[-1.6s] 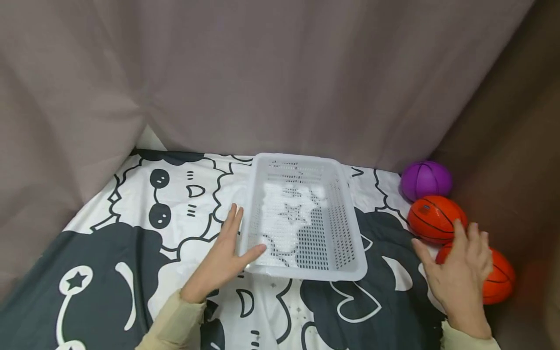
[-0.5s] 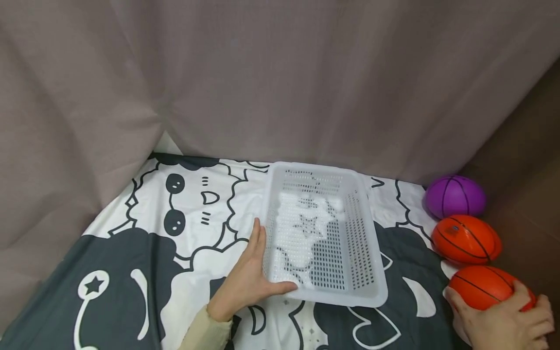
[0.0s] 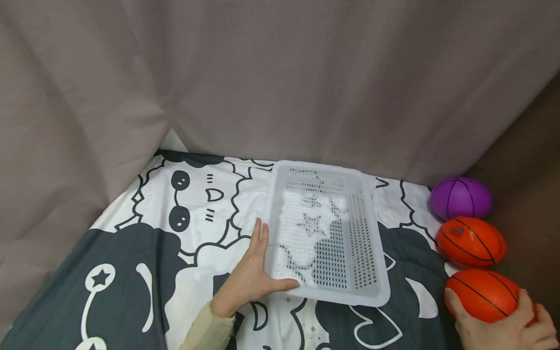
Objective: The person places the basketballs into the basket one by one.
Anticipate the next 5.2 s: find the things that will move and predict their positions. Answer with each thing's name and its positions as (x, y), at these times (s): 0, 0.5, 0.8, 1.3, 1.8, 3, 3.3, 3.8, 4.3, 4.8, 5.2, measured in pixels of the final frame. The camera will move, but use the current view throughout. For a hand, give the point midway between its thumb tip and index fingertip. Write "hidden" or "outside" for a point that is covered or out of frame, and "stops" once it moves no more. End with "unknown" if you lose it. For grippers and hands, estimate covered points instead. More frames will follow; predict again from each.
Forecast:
large orange basketball: (487, 297) (479, 287) (454, 275) (432, 261) (401, 246) (345, 263) stops
small orange basketball: (472, 241) (472, 241) (472, 241) (472, 241) (472, 241) (472, 241) (472, 241) (470, 243) (472, 244) (445, 224) (393, 195)
right hand: (501, 296) (491, 284) (462, 269) (437, 256) (401, 244) (367, 227) (449, 200) (468, 213) (465, 228) (451, 205) (398, 187)

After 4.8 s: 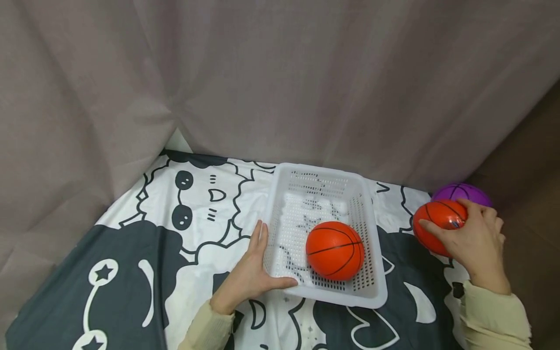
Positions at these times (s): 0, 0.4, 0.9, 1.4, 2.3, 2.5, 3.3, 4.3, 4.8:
small orange basketball: (443, 227) (392, 197) (353, 199) (348, 201) (335, 207) stops
right hand: (449, 209) (396, 190) (355, 193) (354, 189) (355, 192) (379, 188) (480, 226) (456, 222) (462, 214)

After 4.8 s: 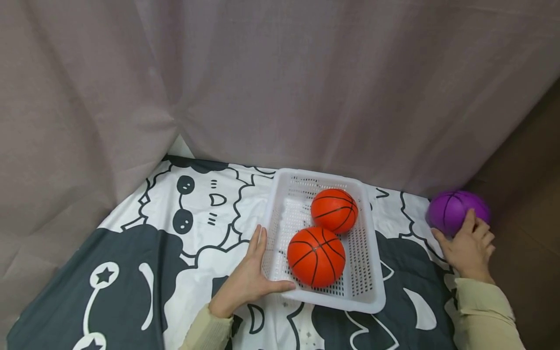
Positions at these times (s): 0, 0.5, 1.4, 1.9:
purple basketball: (458, 214) (448, 225) (404, 213) (376, 213)
right hand: (460, 219) (462, 223) (415, 213) (380, 224)

